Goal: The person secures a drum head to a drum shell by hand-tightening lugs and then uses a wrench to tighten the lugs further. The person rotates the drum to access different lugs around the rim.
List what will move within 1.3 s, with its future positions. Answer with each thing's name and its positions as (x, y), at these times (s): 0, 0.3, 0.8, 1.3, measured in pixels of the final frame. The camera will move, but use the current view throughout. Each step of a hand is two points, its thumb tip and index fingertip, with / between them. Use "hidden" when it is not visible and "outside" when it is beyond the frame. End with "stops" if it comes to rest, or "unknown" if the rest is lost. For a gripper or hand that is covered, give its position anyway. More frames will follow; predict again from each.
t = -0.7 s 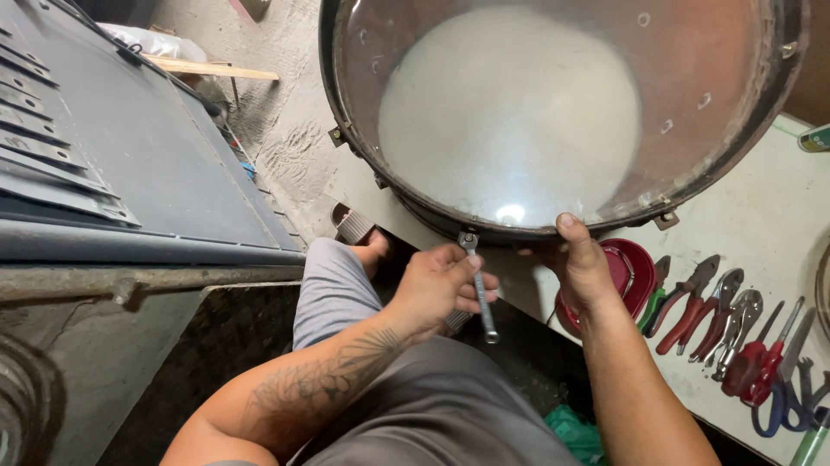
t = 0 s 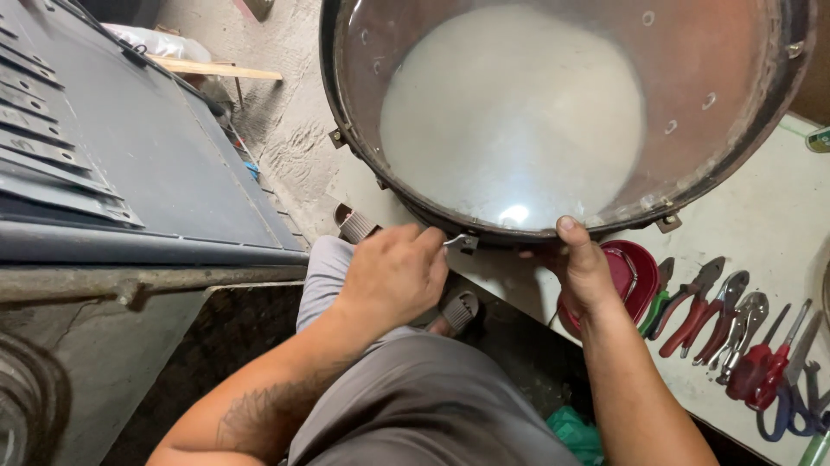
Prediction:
silver wrench: (447, 243) (472, 294) (448, 288) (363, 215)
left hand: (446, 250)/(432, 255) (473, 262)/(476, 266) (461, 247)/(459, 254) (410, 220)/(377, 229)
right hand: (562, 217)/(531, 230) (560, 219)/(531, 233) (559, 218)/(533, 229) (561, 233)/(545, 227)

